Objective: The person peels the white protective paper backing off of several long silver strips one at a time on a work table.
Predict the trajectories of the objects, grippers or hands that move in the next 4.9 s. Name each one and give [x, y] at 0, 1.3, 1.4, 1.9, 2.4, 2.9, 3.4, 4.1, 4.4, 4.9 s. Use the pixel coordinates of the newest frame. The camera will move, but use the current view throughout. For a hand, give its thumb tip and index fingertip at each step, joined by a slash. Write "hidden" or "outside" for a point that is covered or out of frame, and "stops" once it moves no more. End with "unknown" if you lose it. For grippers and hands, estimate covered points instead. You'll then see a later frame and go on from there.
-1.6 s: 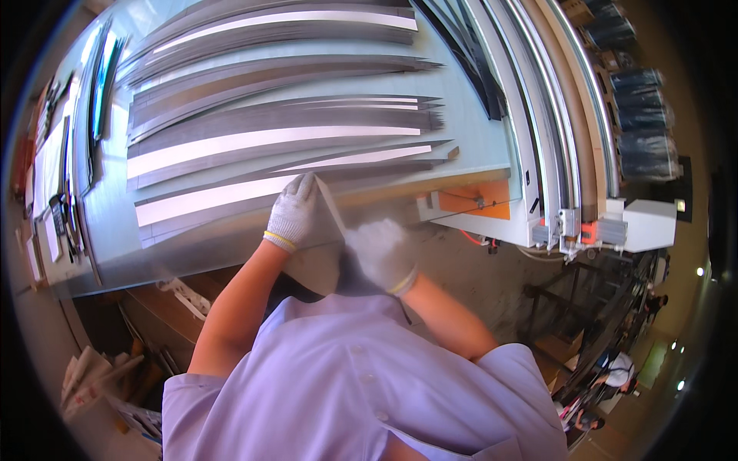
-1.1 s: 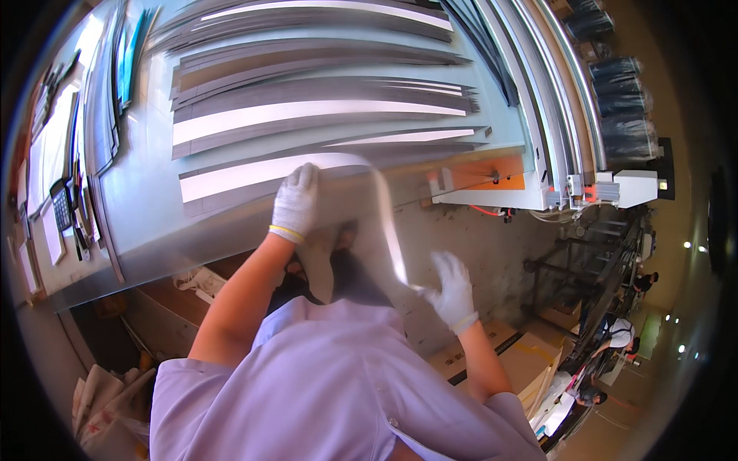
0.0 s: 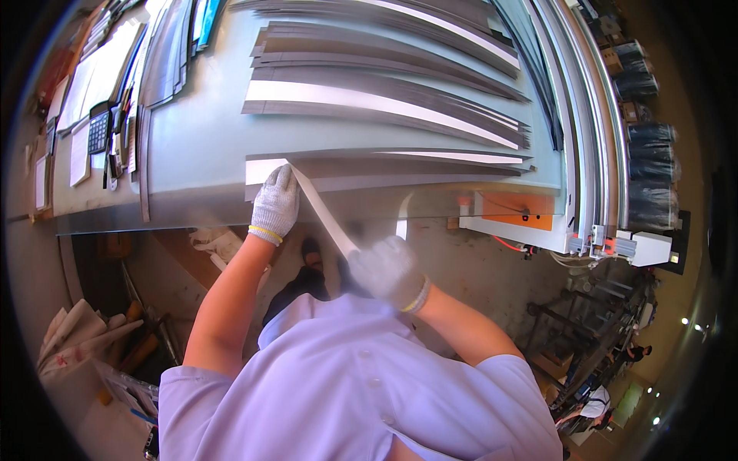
white paper backing strip: [337, 234] [261, 174] [261, 177] [244, 220] [140, 300] hidden hidden hidden hidden hidden
long tapered silver strip: [375, 172] [375, 172] [375, 172] [378, 166] [375, 161] [385, 164] [371, 174] [373, 171] [382, 168] [386, 151]
left hand: [294, 190]/[292, 172] [269, 191]/[262, 176] [262, 187]/[255, 174] [229, 228]/[229, 222] [115, 320]/[106, 314] [224, 226]/[205, 204] [271, 200]/[247, 166] [273, 179]/[259, 146] [359, 190]/[365, 159] [330, 153]/[339, 141]
right hand: [366, 267]/[358, 260] [274, 179]/[269, 175] [273, 178]/[270, 175] [276, 151]/[271, 161] [351, 141]/[348, 150] [399, 175]/[415, 175] [392, 180]/[411, 179] [380, 174]/[395, 172] [419, 177]/[424, 181] [522, 201]/[522, 203]

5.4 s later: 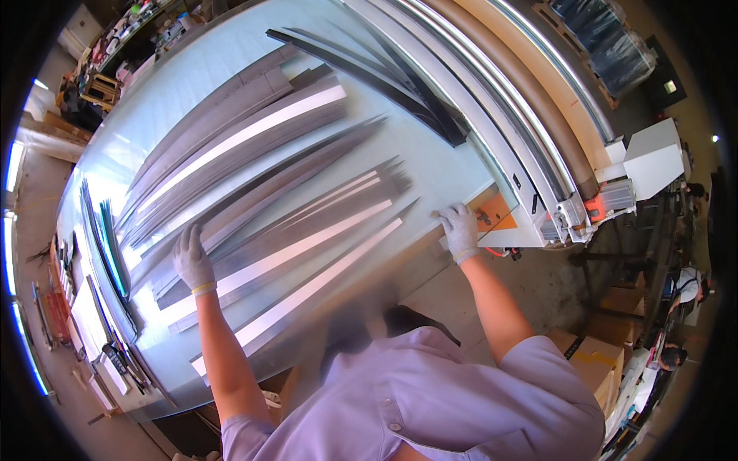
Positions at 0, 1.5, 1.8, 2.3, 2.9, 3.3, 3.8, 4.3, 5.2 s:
long tapered silver strip with white backing: [296, 298] [296, 298] [296, 298] [296, 298] [307, 288] [309, 290] [309, 290] [308, 289] [300, 295]
small tan scraper blade: [436, 214] hidden hidden hidden hidden hidden [440, 194] [440, 194] [457, 236]
left hand: [197, 243]/[197, 227] [402, 250]/[395, 222] [401, 250]/[395, 223] [402, 250]/[395, 222] [403, 249]/[395, 222] [402, 245]/[396, 218] [382, 262]/[377, 233] [382, 258]/[379, 231] [394, 257]/[391, 234]
right hand: [444, 221]/[442, 212] [406, 218]/[405, 215] [406, 222]/[405, 218] [407, 221]/[405, 216] [419, 218]/[419, 213] [431, 206]/[434, 198] [393, 218]/[403, 205] [395, 211]/[403, 197] [451, 259]/[446, 252]

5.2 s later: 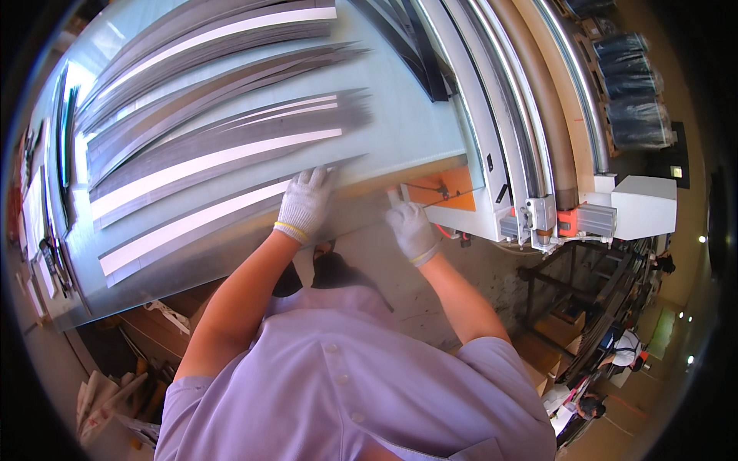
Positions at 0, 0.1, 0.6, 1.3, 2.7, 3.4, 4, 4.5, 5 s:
right hand: [392, 217]/[388, 207] [383, 203]/[382, 194] [346, 171]/[348, 168] stops

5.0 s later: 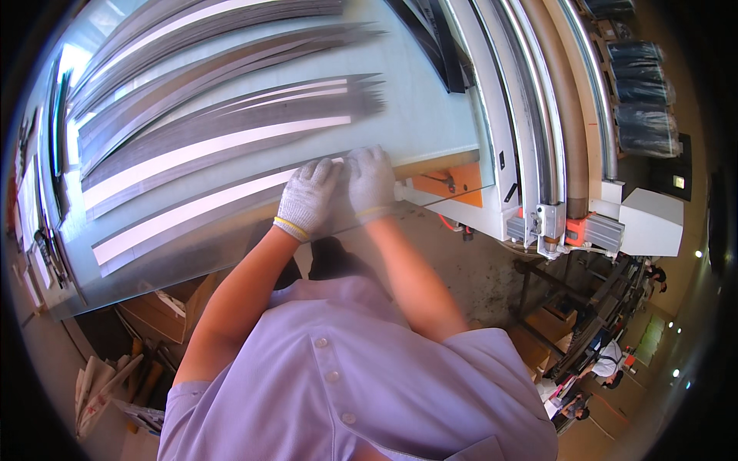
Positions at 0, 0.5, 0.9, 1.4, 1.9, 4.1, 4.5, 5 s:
left hand: [328, 189]/[337, 163] [327, 190]/[337, 163] [327, 190]/[336, 162] [328, 190]/[336, 163] [327, 189]/[336, 164] [313, 187]/[323, 162] stops
right hand: [354, 161]/[353, 157] [355, 161]/[353, 157] [354, 160]/[353, 157] [354, 162]/[352, 157] [377, 164]/[381, 149] [332, 166]/[336, 163] [337, 167]/[342, 160] [334, 173]/[338, 169]

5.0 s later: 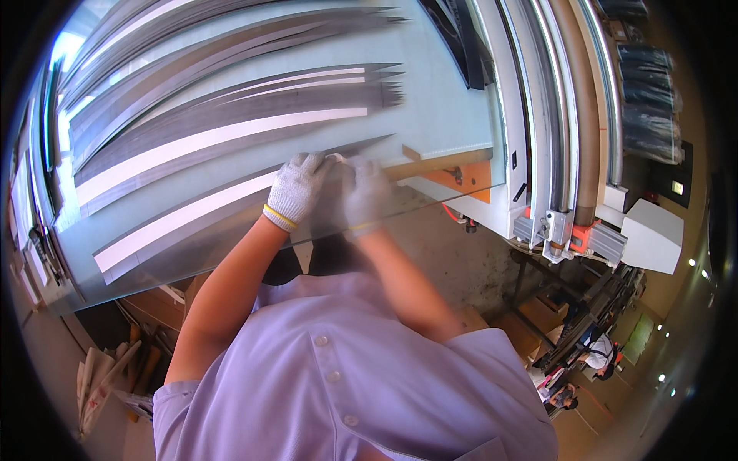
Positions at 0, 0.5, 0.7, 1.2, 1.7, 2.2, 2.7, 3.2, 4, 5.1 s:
right hand: [346, 166]/[350, 162] [342, 150]/[357, 152] [342, 152]/[359, 151] [348, 145]/[364, 145] [354, 147]/[365, 145] [347, 166]/[347, 161] [336, 169]/[340, 163] [339, 152]/[352, 149] [360, 160]/[352, 152] [342, 141]/[347, 137]

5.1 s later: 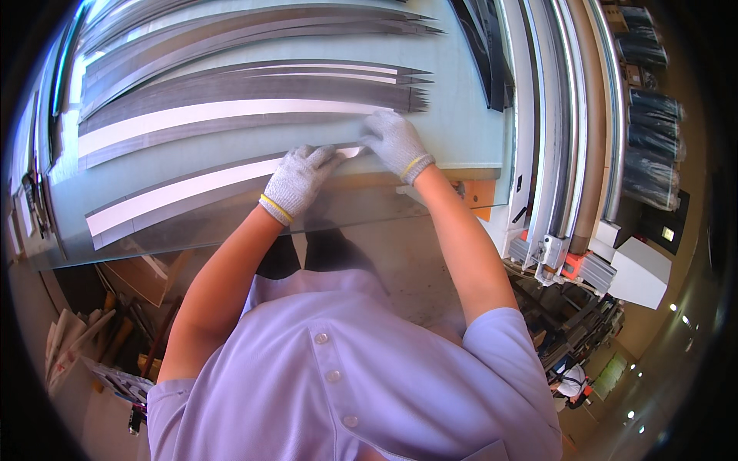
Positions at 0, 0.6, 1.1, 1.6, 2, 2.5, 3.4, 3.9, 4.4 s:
small tan scraper blade: [427, 160] [427, 160] [427, 160] [427, 160] [427, 160] [427, 160] [427, 160] [421, 177] [417, 192]
left hand: [317, 175]/[342, 153] [326, 173]/[351, 151] [273, 140]/[268, 100] [177, 163]/[152, 139] [157, 176]/[134, 151] [118, 193]/[98, 179] [116, 192]/[97, 178] [140, 175]/[119, 160] [352, 178]/[362, 148]
right hand: [362, 137]/[368, 134] [368, 150]/[376, 141] [295, 122]/[325, 78] [350, 108]/[375, 73] [302, 124]/[332, 85] [388, 110]/[409, 86] [396, 103]/[418, 89] [416, 174]/[425, 157] [401, 215]/[404, 205]

